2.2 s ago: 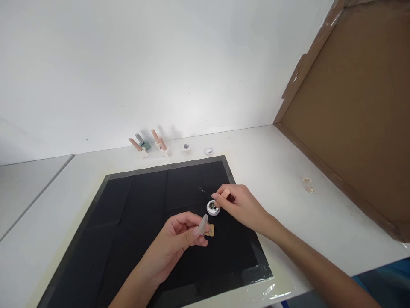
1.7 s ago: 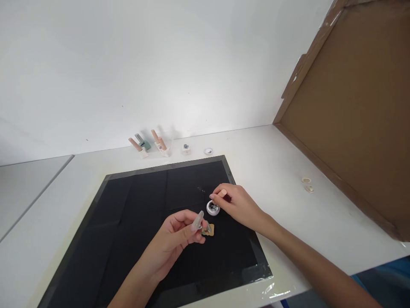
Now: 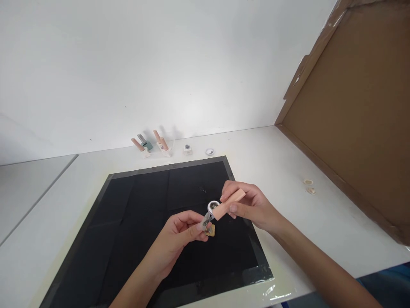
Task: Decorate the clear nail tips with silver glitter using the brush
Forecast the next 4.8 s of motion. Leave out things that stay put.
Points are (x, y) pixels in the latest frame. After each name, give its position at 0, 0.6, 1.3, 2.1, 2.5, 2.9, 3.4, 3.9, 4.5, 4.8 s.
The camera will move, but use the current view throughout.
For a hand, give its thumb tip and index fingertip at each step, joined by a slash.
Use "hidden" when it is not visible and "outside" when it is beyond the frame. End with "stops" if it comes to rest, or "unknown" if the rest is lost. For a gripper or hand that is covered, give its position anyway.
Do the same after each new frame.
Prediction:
left hand: (208, 224)/(210, 226) (208, 223)/(211, 226) (206, 221)/(209, 227) (204, 223)/(206, 228) (204, 221)/(205, 227) (204, 221)/(204, 227) (202, 221)/(203, 227) (206, 226)/(205, 226) (207, 231)/(205, 231) (209, 233)/(207, 232)
right hand: (228, 207)/(223, 204) (228, 200)/(225, 202) (229, 198)/(225, 200) (226, 207)/(224, 210) (225, 214)/(223, 213) (225, 213)/(222, 215) (230, 201)/(229, 204) (219, 209)/(222, 209) (224, 191)/(227, 199) (221, 206)/(228, 211)

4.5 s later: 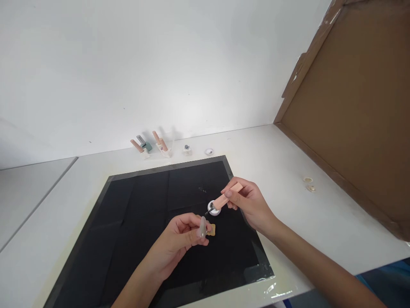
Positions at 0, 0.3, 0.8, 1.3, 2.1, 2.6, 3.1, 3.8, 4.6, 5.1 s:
peach-handled nail polish brush: (225, 198) (226, 211) (230, 199) (229, 207) (228, 204) (228, 206) (227, 208) (227, 209) (226, 218) (227, 216)
clear nail tip on metal holder: (203, 227) (206, 228) (210, 235) (215, 238) (217, 242) (219, 241) (214, 236) (214, 237) stops
left hand: (208, 231)/(206, 230) (210, 232)/(208, 231) (211, 237)/(210, 237) (214, 242)/(214, 239) (215, 247)/(215, 243) (216, 247)/(215, 242) (212, 239)/(212, 238) stops
right hand: (223, 190)/(227, 198) (221, 205)/(228, 211) (226, 187)/(234, 200) (221, 197)/(233, 205) (222, 190)/(234, 203) (220, 193)/(234, 205) (226, 200)/(223, 205) (225, 200)/(224, 207) (225, 211)/(223, 217) (226, 209)/(222, 215)

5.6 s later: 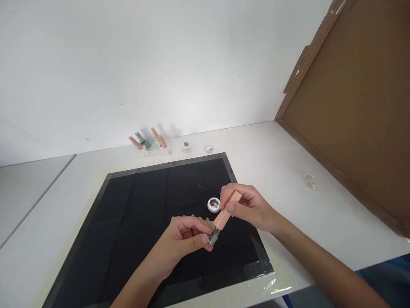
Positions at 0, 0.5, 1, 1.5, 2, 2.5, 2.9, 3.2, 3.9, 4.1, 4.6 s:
peach-handled nail polish brush: (226, 213) (230, 206) (229, 209) (229, 216) (232, 206) (230, 205) (230, 208) (235, 204) (231, 218) (229, 220) (229, 221)
clear nail tip on metal holder: (213, 238) (214, 238) (214, 238) (215, 238) (216, 239) (215, 239) (210, 236) (206, 233) (200, 221) (200, 219) (199, 217)
left hand: (212, 238)/(213, 238) (211, 239)/(212, 239) (211, 237)/(213, 238) (212, 238)/(214, 238) (213, 240)/(213, 240) (213, 238)/(213, 240) (211, 237)/(210, 239) (209, 234)/(208, 236) (203, 226)/(204, 231) (201, 223)/(205, 226) (202, 221)/(207, 226)
right hand: (224, 206)/(222, 211) (225, 193)/(227, 203) (224, 200)/(226, 208) (227, 208)/(226, 214) (229, 194)/(230, 204) (226, 193)/(228, 202) (228, 199)/(227, 208) (236, 195)/(232, 203) (232, 222)/(225, 221) (227, 220)/(223, 224) (229, 225)/(223, 228)

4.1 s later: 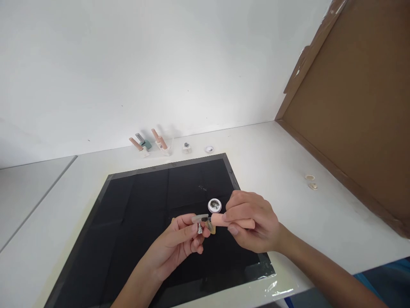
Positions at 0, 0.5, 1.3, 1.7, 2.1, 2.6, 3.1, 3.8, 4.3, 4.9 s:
peach-handled nail polish brush: (229, 221) (229, 222) (229, 221) (232, 218) (234, 218) (228, 225) (230, 221) (228, 219) (227, 215) (231, 209)
clear nail tip on metal holder: (200, 220) (199, 217) (200, 218) (200, 218) (199, 219) (203, 221) (203, 222) (206, 236) stops
left hand: (201, 224)/(206, 227) (203, 222)/(207, 226) (202, 224)/(206, 227) (202, 225)/(205, 228) (202, 225)/(204, 229) (204, 226)/(203, 229) (205, 228)/(206, 233) (212, 234)/(212, 238) (211, 237)/(210, 239) (209, 237)/(209, 241)
right hand: (226, 221)/(223, 225) (229, 226)/(223, 229) (230, 224)/(226, 226) (234, 218)/(229, 225) (234, 217)/(229, 224) (231, 229)/(223, 229) (233, 222)/(227, 227) (228, 218)/(222, 222) (228, 214)/(222, 218) (233, 202)/(228, 210)

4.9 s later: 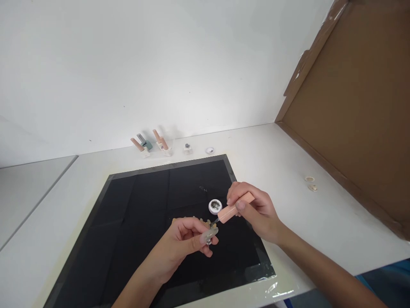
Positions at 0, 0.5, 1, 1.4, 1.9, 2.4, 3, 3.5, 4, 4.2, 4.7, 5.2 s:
peach-handled nail polish brush: (233, 209) (232, 215) (230, 214) (230, 216) (229, 217) (228, 217) (230, 204) (231, 212) (229, 215) (233, 207) (229, 218) (234, 208)
clear nail tip on metal holder: (209, 234) (207, 231) (207, 232) (207, 232) (206, 233) (205, 233) (206, 229) (207, 228) (208, 230) (208, 230) (205, 225) (203, 225)
left hand: (212, 237)/(211, 241) (209, 234)/(209, 239) (212, 233)/(211, 237) (212, 232)/(211, 236) (214, 234)/(211, 238) (213, 231)/(211, 235) (212, 226)/(212, 231) (211, 226)/(212, 232) (214, 228)/(214, 232) (213, 229)/(214, 234) (212, 227)/(210, 231) (208, 227)/(206, 231)
right hand: (236, 202)/(231, 210) (234, 212)/(229, 216) (232, 211)/(226, 215) (230, 213)/(228, 218) (228, 215)/(226, 219) (226, 215)/(225, 220) (233, 194)/(227, 202) (229, 206)/(228, 214) (229, 211)/(226, 218) (231, 199)/(231, 210) (229, 219)/(225, 222) (234, 205)/(230, 212)

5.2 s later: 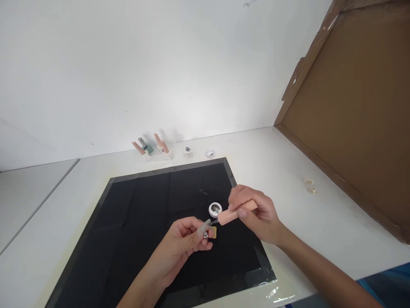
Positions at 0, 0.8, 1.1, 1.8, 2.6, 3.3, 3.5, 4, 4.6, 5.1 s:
peach-handled nail polish brush: (234, 212) (236, 194) (237, 191) (230, 193) stops
clear nail tip on metal holder: (204, 228) (199, 230) (193, 229) (173, 226) (173, 219) (165, 218) (171, 220) (178, 223) (178, 225) (174, 228)
left hand: (209, 231)/(207, 235) (203, 230)/(204, 230) (200, 233)/(198, 223) (173, 229)/(174, 226) (171, 222)/(173, 221) (164, 222)/(166, 221) (169, 224)/(170, 224) (176, 225)/(178, 224) (177, 226)/(179, 224) (175, 230)/(178, 229)
right hand: (235, 209)/(230, 216) (237, 184)/(235, 193) (239, 180)/(236, 189) (230, 182)/(230, 191) stops

